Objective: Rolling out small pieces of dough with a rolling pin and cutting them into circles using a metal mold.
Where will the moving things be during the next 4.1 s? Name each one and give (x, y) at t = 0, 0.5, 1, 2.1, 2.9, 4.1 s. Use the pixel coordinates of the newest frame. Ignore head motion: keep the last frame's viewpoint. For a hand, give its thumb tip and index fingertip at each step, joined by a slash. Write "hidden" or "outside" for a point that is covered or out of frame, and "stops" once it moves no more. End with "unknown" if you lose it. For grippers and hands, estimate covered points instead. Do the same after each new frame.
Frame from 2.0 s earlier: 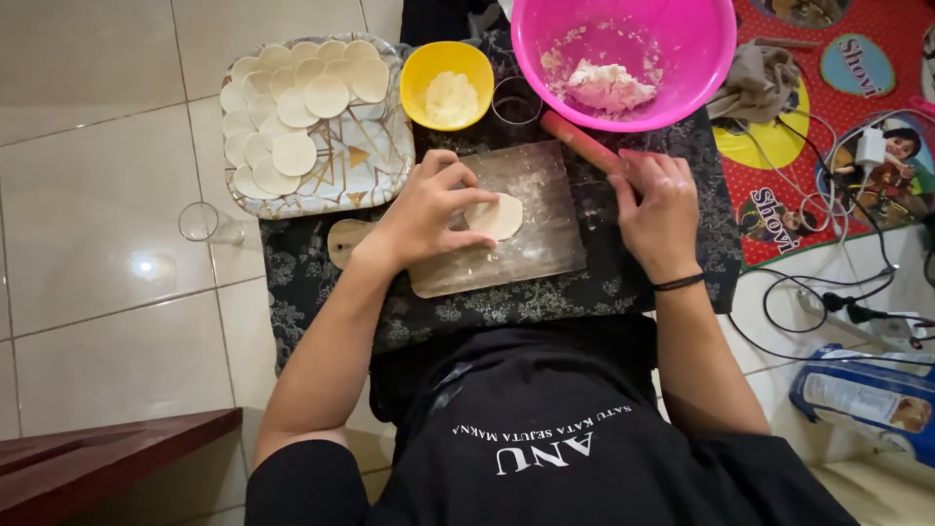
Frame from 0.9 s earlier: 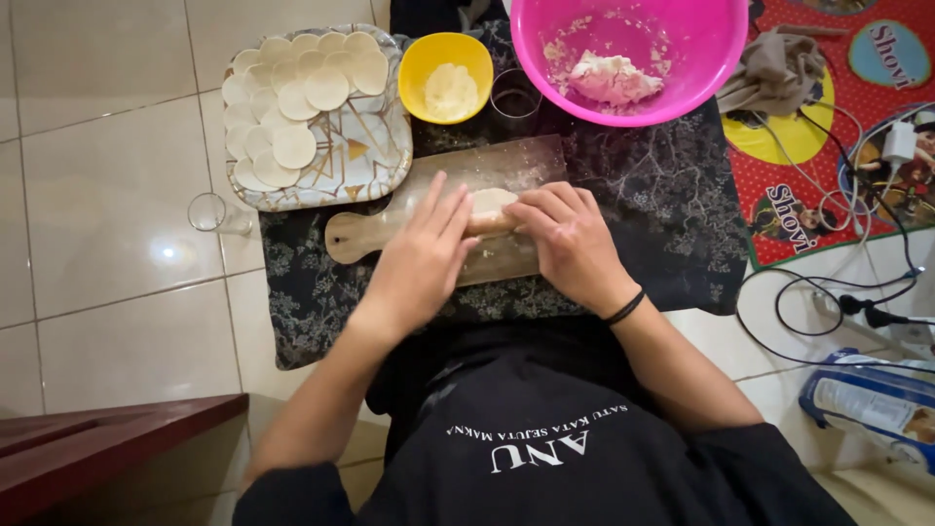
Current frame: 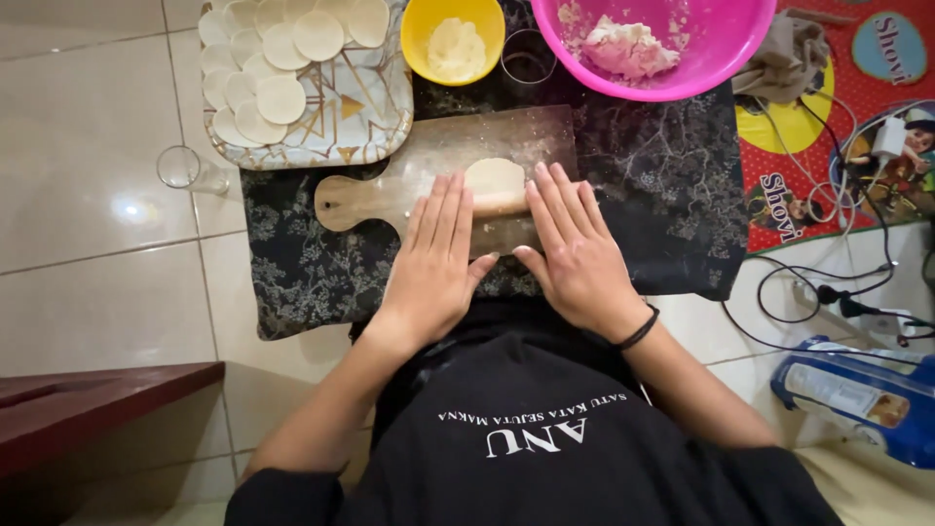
wooden rolling pin: (500, 205) (497, 171) (499, 171) (499, 157) (499, 156) (501, 174)
left hand: (500, 257)/(470, 189) (499, 192)/(464, 124) (499, 194)/(465, 124) (511, 170)/(479, 106) (512, 166)/(477, 104) (510, 202)/(474, 131)
right hand: (512, 247)/(528, 181) (506, 187)/(523, 123) (512, 172)/(518, 119) (504, 156)/(518, 104) (503, 158)/(517, 103) (502, 199)/(523, 131)

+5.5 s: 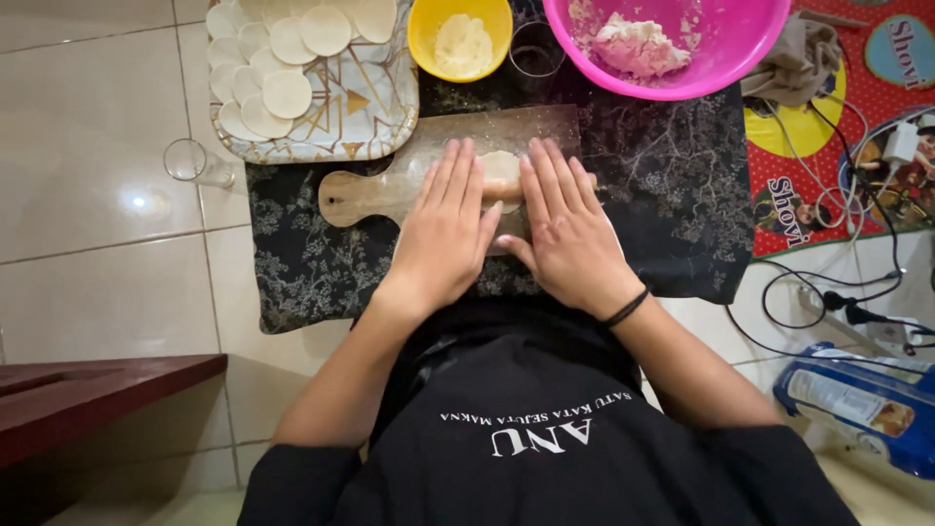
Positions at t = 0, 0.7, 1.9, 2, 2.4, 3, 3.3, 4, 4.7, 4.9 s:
wooden rolling pin: (503, 190) (506, 179) (509, 187) (509, 180) (515, 199) (515, 198) (509, 178) (509, 149) stops
left hand: (503, 208)/(478, 156) (506, 189)/(483, 131) (504, 188)/(485, 133) (508, 181)/(483, 124) (514, 238)/(487, 176) (522, 242)/(489, 174) (512, 188)/(484, 126) (506, 135)/(482, 104) (503, 128)/(480, 109) (506, 130)/(481, 101)
right hand: (494, 240)/(527, 158) (497, 216)/(528, 137) (498, 213)/(529, 136) (499, 205)/(530, 129) (498, 264)/(534, 177) (497, 266)/(534, 174) (492, 216)/(530, 130) (493, 158)/(518, 86) (489, 155)/(514, 82) (490, 165)/(514, 87)

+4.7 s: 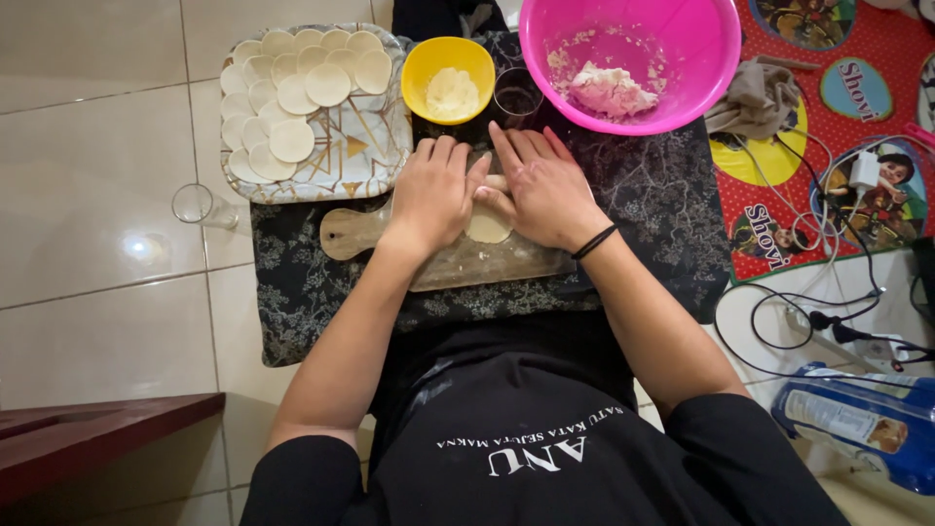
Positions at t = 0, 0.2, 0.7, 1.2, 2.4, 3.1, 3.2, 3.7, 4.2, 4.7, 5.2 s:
wooden rolling pin: (494, 183) (495, 185) (500, 229) (496, 206) (497, 201) (497, 204) (496, 190) (503, 238) (496, 210) (494, 212) (496, 236)
left hand: (488, 167)/(466, 150) (490, 168)/(467, 143) (509, 272)/(476, 211) (502, 213)/(473, 159) (505, 205)/(475, 148) (494, 210)/(476, 150) (484, 193)/(476, 134) (511, 294)/(483, 223) (496, 220)/(474, 167) (493, 222)/(474, 170) (502, 289)/(471, 221)
right hand: (476, 191)/(496, 125) (477, 201)/(496, 130) (486, 304)/(510, 214) (479, 240)/(509, 164) (485, 233)/(513, 158) (483, 230)/(510, 157) (485, 209)/(510, 143) (485, 315)/(510, 227) (480, 243)/(508, 169) (479, 246)/(506, 171) (479, 315)/(503, 224)

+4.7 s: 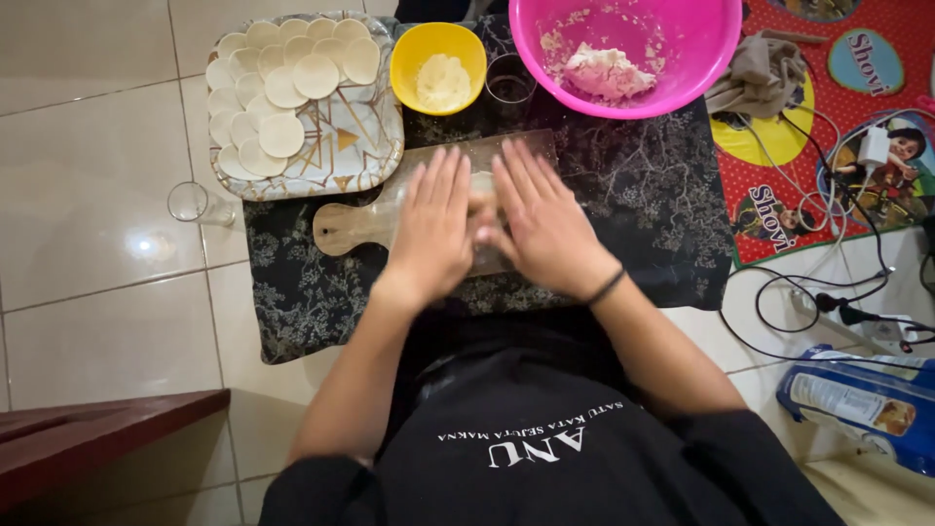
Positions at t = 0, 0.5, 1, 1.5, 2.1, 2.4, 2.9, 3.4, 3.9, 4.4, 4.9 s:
wooden rolling pin: (488, 202) (489, 226) (490, 178) (493, 218) (494, 222) (491, 210) (493, 222) (491, 187) (492, 207) (514, 175) (526, 167)
left hand: (487, 212)/(467, 159) (497, 280)/(464, 212) (483, 187)/(465, 128) (502, 260)/(471, 196) (497, 258)/(474, 195) (486, 228)/(470, 168) (495, 256)/(470, 195) (469, 196)/(465, 136) (448, 207)/(438, 168) (481, 228)/(420, 146) (490, 243)/(456, 162)
right hand: (473, 236)/(499, 159) (474, 307)/(496, 214) (480, 193)/(501, 128) (478, 280)/(504, 194) (475, 279)/(504, 192) (471, 246)/(502, 165) (475, 276)/(502, 191) (472, 203)/(500, 136) (492, 222)/(493, 182) (529, 196)/(536, 170) (533, 191)/(555, 155)

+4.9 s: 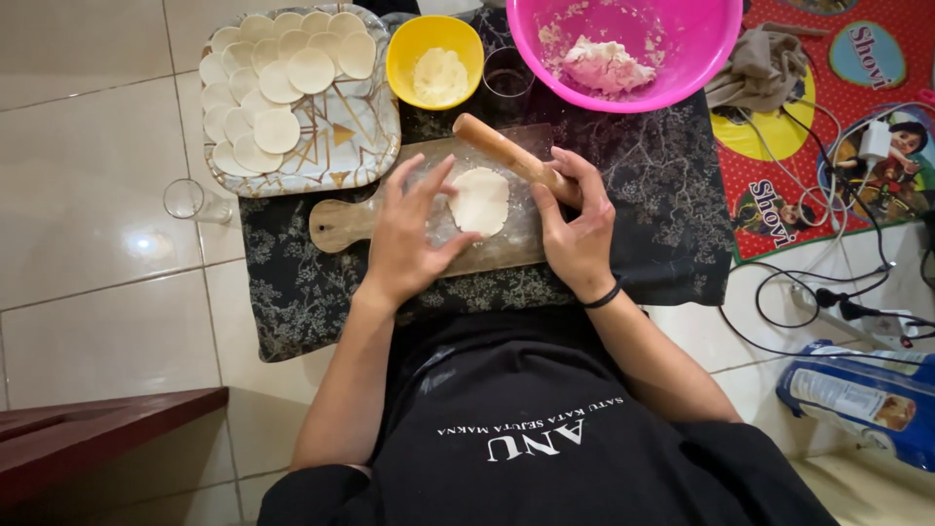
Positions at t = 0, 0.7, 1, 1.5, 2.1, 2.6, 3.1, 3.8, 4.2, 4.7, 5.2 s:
wooden rolling pin: (523, 164) (522, 165) (521, 163) (523, 162) (521, 163) (522, 163) (505, 177) (501, 208) (498, 199) (495, 210) (493, 196)
left hand: (487, 240)/(453, 159) (502, 237)/(470, 159) (514, 240)/(490, 150) (527, 233)/(483, 149) (517, 226)/(466, 149) (517, 228)/(456, 148) (451, 192)/(426, 144) (473, 207)/(467, 186) (478, 202)/(451, 152) (480, 224)/(454, 170) (476, 199)/(451, 146)
right hand: (530, 187)/(552, 152) (528, 188)/(550, 153) (527, 188)/(549, 151) (528, 188)/(551, 151) (527, 189)/(548, 152) (528, 187)/(549, 154) (514, 194)/(520, 168) (510, 214)/(519, 171) (500, 209)/(526, 149) (495, 237)/(526, 165) (495, 205)/(522, 142)

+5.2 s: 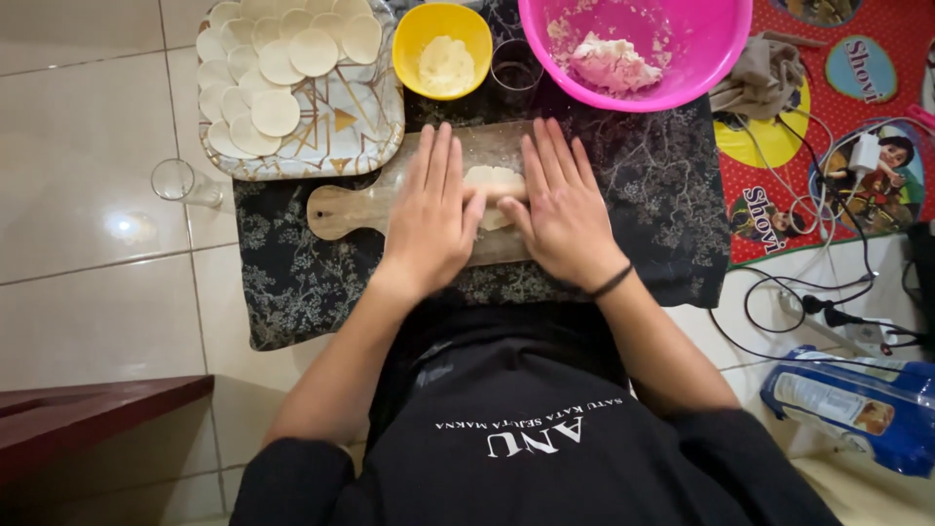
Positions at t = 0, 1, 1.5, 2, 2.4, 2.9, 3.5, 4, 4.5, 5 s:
wooden rolling pin: (498, 191) (496, 213) (498, 181) (499, 184) (497, 208) (500, 184) (501, 217) (500, 209) (500, 201) (510, 236)
left hand: (480, 194)/(457, 139) (495, 238)/(461, 178) (491, 175)/(459, 125) (494, 182)/(461, 134) (499, 226)/(464, 169) (493, 183)/(461, 134) (505, 240)/(470, 176) (499, 222)/(466, 164) (499, 206)/(466, 151) (513, 276)/(481, 213)
right hand: (499, 201)/(528, 138) (494, 250)/(526, 177) (497, 187)/(522, 124) (494, 195)/(524, 132) (495, 240)/(525, 169) (494, 189)/(523, 129) (497, 249)/(529, 176) (496, 233)/(526, 160) (497, 220)/(528, 145) (502, 283)/(535, 204)

